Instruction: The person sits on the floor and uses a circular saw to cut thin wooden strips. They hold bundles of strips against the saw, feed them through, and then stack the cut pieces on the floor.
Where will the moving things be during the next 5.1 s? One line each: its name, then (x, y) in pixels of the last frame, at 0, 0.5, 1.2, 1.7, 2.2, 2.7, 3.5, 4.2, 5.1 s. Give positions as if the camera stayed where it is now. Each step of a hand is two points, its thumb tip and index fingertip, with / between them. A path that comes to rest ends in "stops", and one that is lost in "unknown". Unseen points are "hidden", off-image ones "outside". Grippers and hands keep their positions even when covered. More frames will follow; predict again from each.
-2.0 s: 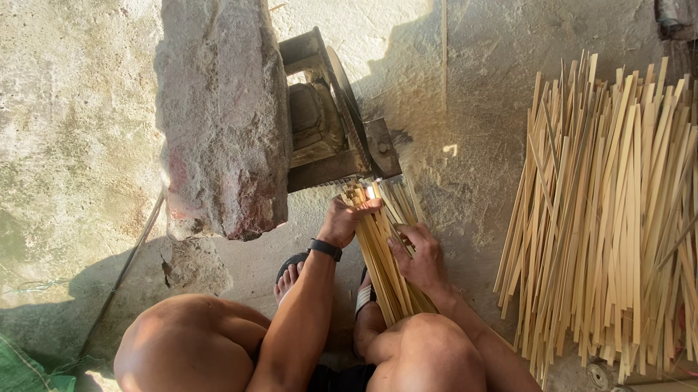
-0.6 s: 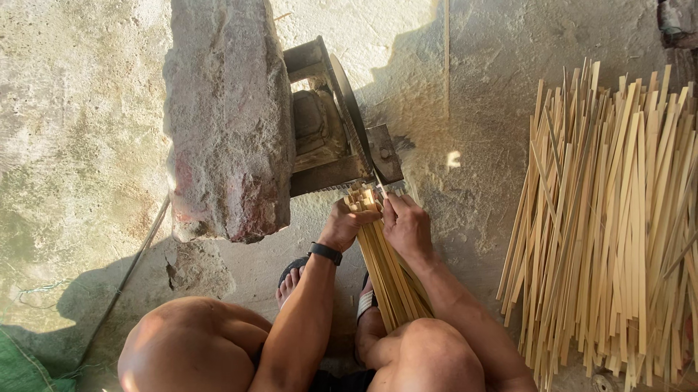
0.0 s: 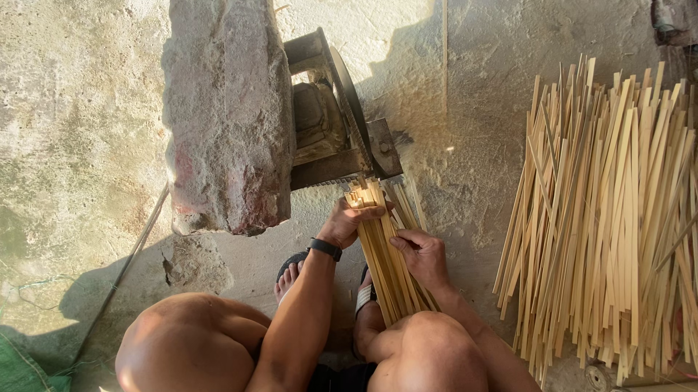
right hand: (392, 240)/(393, 236) (405, 223)/(406, 216) (394, 234)/(395, 226) (404, 220)/(404, 212) (407, 223)/(408, 213) (392, 206)/(396, 199) (401, 220)/(400, 220) (401, 226)/(396, 224) (401, 234)/(411, 218)

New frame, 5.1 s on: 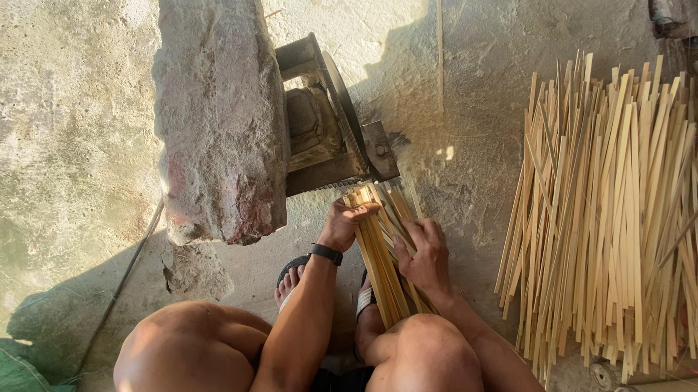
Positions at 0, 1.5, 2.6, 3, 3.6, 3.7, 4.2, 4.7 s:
right hand: (400, 239)/(409, 222) (383, 207)/(385, 202) (401, 239)/(412, 222) (400, 235)/(398, 226) (388, 205)/(386, 198) (401, 223)/(400, 215) (387, 207)/(387, 202) (397, 232)/(395, 226)

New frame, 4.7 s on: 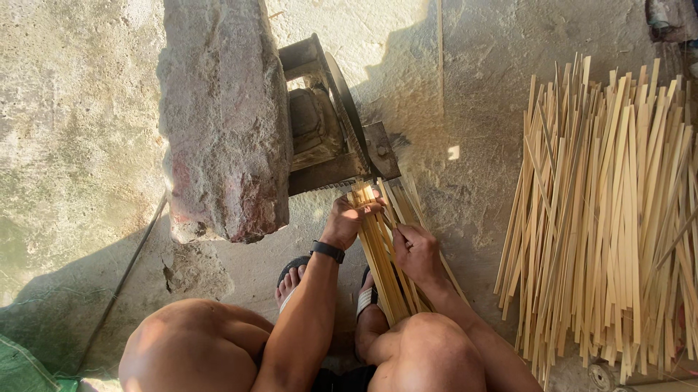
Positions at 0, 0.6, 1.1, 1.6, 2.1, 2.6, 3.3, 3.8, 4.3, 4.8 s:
left hand: (377, 205)/(377, 198) (376, 205)/(374, 199) (379, 211)/(376, 203) (373, 203)/(372, 197) (380, 203)/(378, 202) (379, 214)/(377, 207) (390, 212)/(364, 200) (375, 208)/(374, 209) (384, 208)/(383, 210) (387, 210)/(387, 207)
right hand: (397, 230)/(395, 225) (405, 231)/(412, 218) (386, 201)/(388, 195) (392, 220)/(393, 212) (398, 241)/(404, 225) (388, 209)/(389, 202) (401, 235)/(403, 234) (390, 203)/(391, 203) (397, 240)/(399, 235) (399, 209)/(399, 209)

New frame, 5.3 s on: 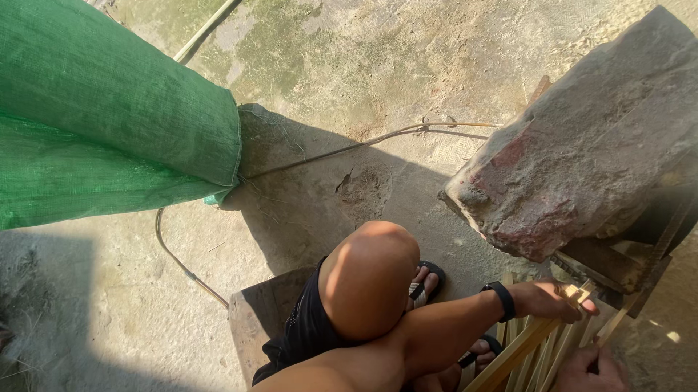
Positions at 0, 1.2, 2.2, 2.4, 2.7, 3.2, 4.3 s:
left hand: (580, 318)/(583, 318) (578, 321)/(564, 315) (570, 314)/(576, 317) (567, 316)/(571, 315) (581, 326)/(576, 322) (566, 319)/(570, 309) (579, 325)/(574, 317)
right hand: (594, 351)/(587, 352) (566, 353)/(562, 355) (584, 346)/(577, 342) (585, 327)/(574, 330) (584, 376)/(606, 377) (593, 331)/(597, 327) (568, 364)/(583, 359)

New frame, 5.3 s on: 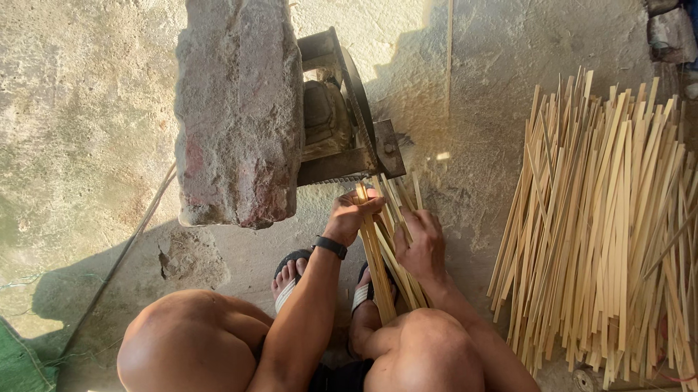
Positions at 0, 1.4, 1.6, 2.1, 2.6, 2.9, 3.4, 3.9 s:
left hand: (381, 200)/(376, 199) (378, 202)/(374, 199) (381, 204)/(379, 200) (378, 208)/(377, 202) (380, 207)/(380, 197) (375, 221)/(377, 205) (379, 199)/(378, 190) (377, 204)/(378, 201)
right hand: (401, 223)/(406, 211) (391, 202)/(393, 193) (400, 234)/(407, 219) (390, 197)/(392, 193) (394, 219)/(391, 220) (390, 197)/(392, 195) (400, 222)/(399, 228) (400, 211)/(399, 204)

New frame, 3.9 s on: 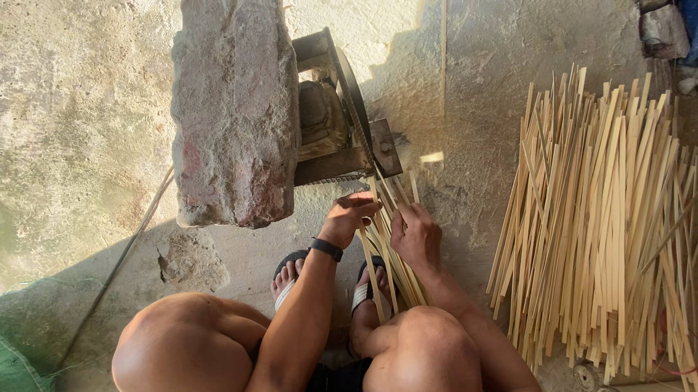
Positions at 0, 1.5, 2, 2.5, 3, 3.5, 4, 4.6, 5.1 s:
thick bundle of wooden strips: hidden hidden (558, 198) (559, 210) (620, 188) (488, 134) (680, 113) outside outside
left hand: (375, 204)/(376, 201) (375, 204)/(377, 200) (394, 218)/(394, 215) (432, 225)/(430, 225) (568, 210)/(526, 178) (519, 167)/(506, 155) outside outside outside
right hand: (397, 211)/(397, 204) (399, 215)/(401, 221) (516, 238)/(582, 237) (552, 250)/(589, 241) (606, 271)/(611, 266) (495, 238)/(548, 208) (581, 182)/(609, 156) (696, 237)/outside (659, 235)/outside

